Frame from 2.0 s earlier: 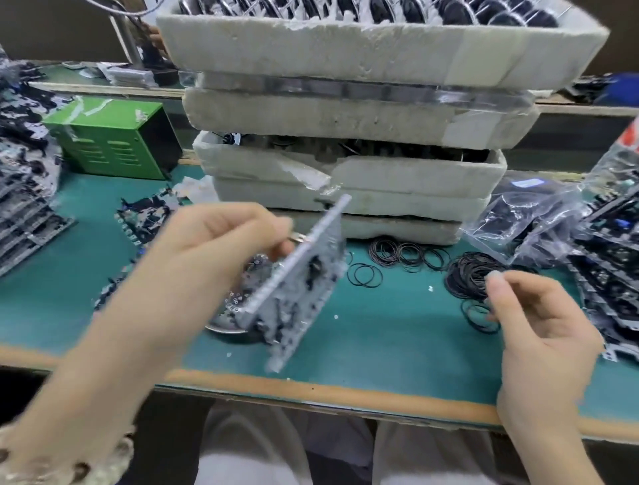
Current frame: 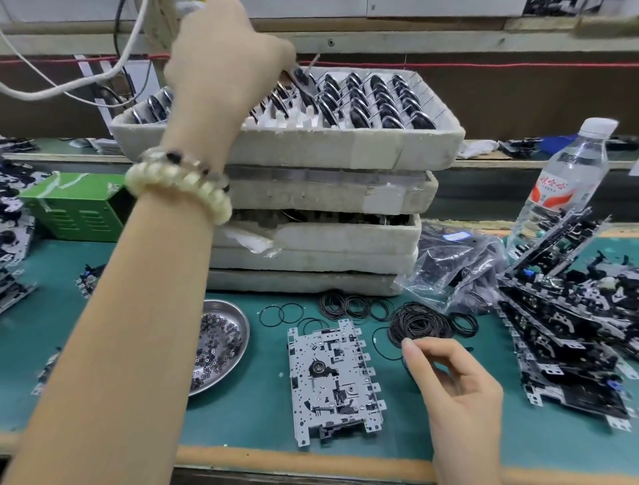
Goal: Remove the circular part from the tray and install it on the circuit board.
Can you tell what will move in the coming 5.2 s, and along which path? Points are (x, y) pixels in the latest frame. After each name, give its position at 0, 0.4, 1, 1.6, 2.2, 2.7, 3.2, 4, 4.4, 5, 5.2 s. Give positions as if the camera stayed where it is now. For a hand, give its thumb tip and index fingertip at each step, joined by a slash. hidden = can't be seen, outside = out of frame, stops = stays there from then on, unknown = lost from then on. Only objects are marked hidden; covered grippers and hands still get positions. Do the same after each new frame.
metal mechanism board: (334, 382) (334, 382) (334, 382) (334, 382) (334, 382) (334, 382) (334, 382) (338, 379) (323, 373) (348, 373) (354, 372)
round metal flywheel: hidden (337, 323) (371, 384) (364, 378) (350, 354) (352, 362) (348, 388) (356, 344) stops
thin black rubber belt: (389, 343) (393, 364) (393, 377) (388, 372) (354, 354) (354, 362) hidden hidden hidden hidden hidden
right hand: (405, 349)/(406, 348) (407, 359)/(410, 375) (391, 375)/(402, 389) (409, 363)/(396, 368) (359, 358)/(395, 356) (358, 370)/(396, 360) (345, 406)/(389, 401) (350, 361)/(370, 372) (331, 387)/(331, 383) (421, 354)/(412, 377) (405, 364)/(418, 407)

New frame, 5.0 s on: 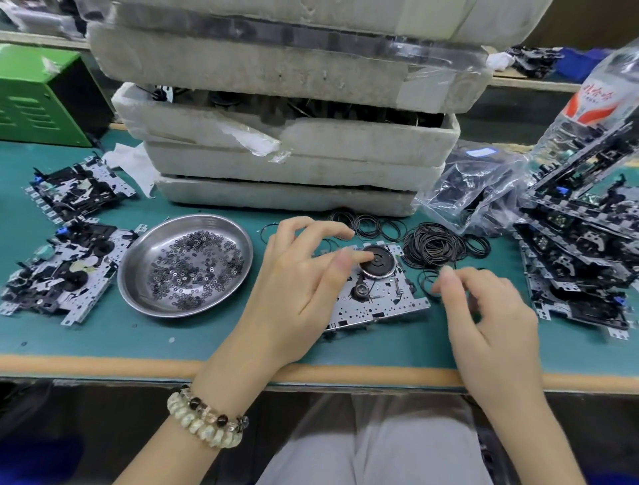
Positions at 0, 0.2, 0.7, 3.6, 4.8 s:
metal mechanism board: (369, 290) (375, 290) (376, 275) (347, 300) (323, 300)
round metal flywheel: (377, 262) (378, 262) (383, 243) hidden hidden
left hand: (340, 244)/(370, 249) (358, 252)/(370, 262) (287, 228)/(302, 165) (355, 297)/(333, 226) (362, 335)/(327, 231)
right hand: (448, 271)/(432, 295) (426, 282)/(434, 323) (432, 254)/(445, 285) (320, 202)/(324, 205) (350, 268)/(348, 277)

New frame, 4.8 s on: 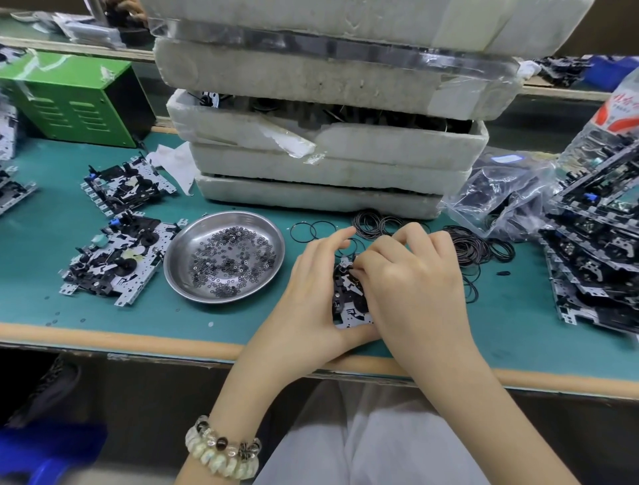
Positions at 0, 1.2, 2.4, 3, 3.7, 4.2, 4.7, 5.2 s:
metal mechanism board: (352, 293) (345, 292) (349, 291) (346, 292) (357, 294) (380, 304) (369, 302) outside
left hand: (388, 329)/(357, 229) (370, 323)/(355, 235) (378, 323)/(357, 240) (382, 327)/(362, 244) (383, 338)/(362, 234) (373, 338)/(369, 228) (357, 316)/(357, 229) (418, 269)/(424, 217)
right hand: (377, 265)/(375, 273) (387, 262)/(371, 282) (367, 270)/(366, 271) (366, 277)/(366, 284) (356, 263)/(355, 266) (362, 288)/(366, 257) (365, 351)/(359, 246) outside

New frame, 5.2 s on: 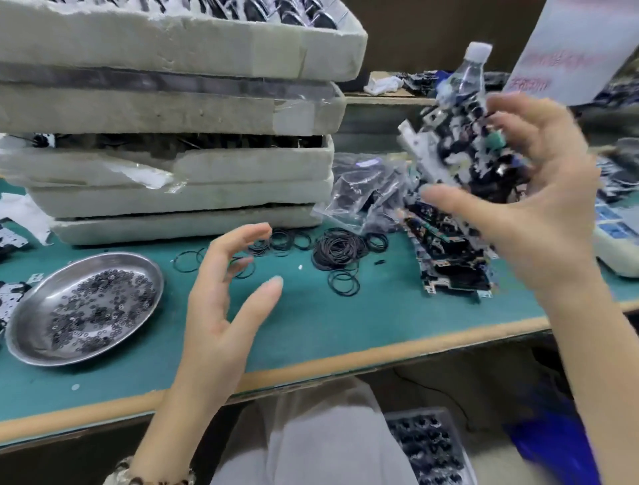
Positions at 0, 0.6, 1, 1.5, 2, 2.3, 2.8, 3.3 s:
metal mechanism board: (464, 155) (538, 205) (526, 211) (526, 211) hidden hidden hidden hidden
metal mechanism board: (10, 300) (10, 300) (10, 300) (10, 300) (10, 300) outside outside (265, 284)
thin black rubber belt: hidden hidden hidden hidden (301, 269) (273, 287) (327, 262) hidden
left hand: (272, 278)/(270, 229) (334, 267)/(335, 236) (327, 262)/(333, 240) (298, 251)/(310, 239) (59, 283)/(48, 269) (3, 316)/outside outside (240, 239)/(231, 280)
right hand: (427, 185)/(487, 109) (523, 172)/(558, 174) (521, 125)/(510, 122) (359, 265)/(372, 266) (317, 262)/(314, 268) (287, 283)/(283, 288) (334, 253)/(329, 259) (364, 251)/(359, 255)

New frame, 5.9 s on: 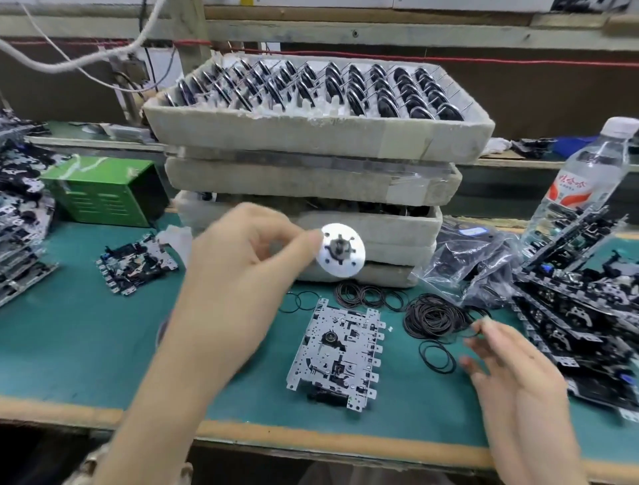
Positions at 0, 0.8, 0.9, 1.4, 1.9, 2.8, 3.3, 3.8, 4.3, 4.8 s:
metal mechanism board: (337, 353) (337, 353) (337, 353) (337, 353) (337, 353) (337, 353) (367, 372) (363, 374) (364, 373) (358, 373)
round metal flywheel: (339, 250) (371, 355) (371, 357) (369, 362) (356, 339) (351, 367) (387, 344) (382, 343) (385, 350) (387, 343)
thin black rubber belt: (461, 337) (390, 351) (390, 352) (372, 358) (358, 338) hidden hidden hidden hidden hidden
left hand: (326, 219)/(325, 241) (353, 345)/(353, 367) (359, 348)/(353, 365) (333, 338)/(338, 340) (335, 315)/(322, 320) (345, 299)/(336, 303) (381, 313)/(371, 315) (391, 330)/(390, 334) (399, 334)/(392, 334) (397, 331)/(390, 330)
right hand: (485, 327)/(470, 327) (409, 348)/(409, 344) (402, 342)/(408, 348) (373, 352)/(409, 369) (364, 340)/(392, 342) (352, 378)/(391, 380) (388, 353)/(422, 367) (359, 395)/(370, 385) (373, 402)/(392, 396) (344, 403)/(359, 388)

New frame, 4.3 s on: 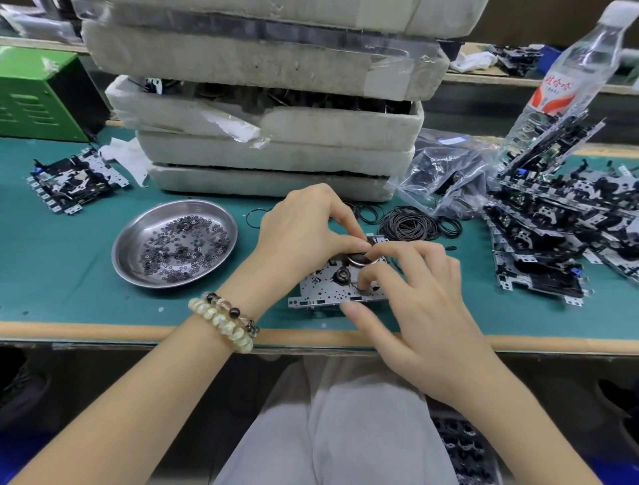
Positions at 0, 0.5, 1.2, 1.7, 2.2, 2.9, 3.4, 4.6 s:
metal mechanism board: (337, 278) (332, 280) (356, 277) (343, 259) (285, 204) (282, 247) (282, 247) (269, 255)
left hand: (374, 240)/(366, 240) (372, 238)/(364, 237) (365, 235)/(352, 250) (222, 204)/(255, 198) (153, 216)/(151, 191) (118, 228)/(101, 206) (117, 229)/(104, 207) (292, 241)/(307, 189)
right hand: (347, 298)/(365, 295) (318, 298)/(333, 289) (417, 268)/(421, 303) (396, 263)/(407, 289) (316, 231)/(329, 224) (217, 233)/(214, 234) (203, 234)/(194, 235) (284, 225)/(286, 232)

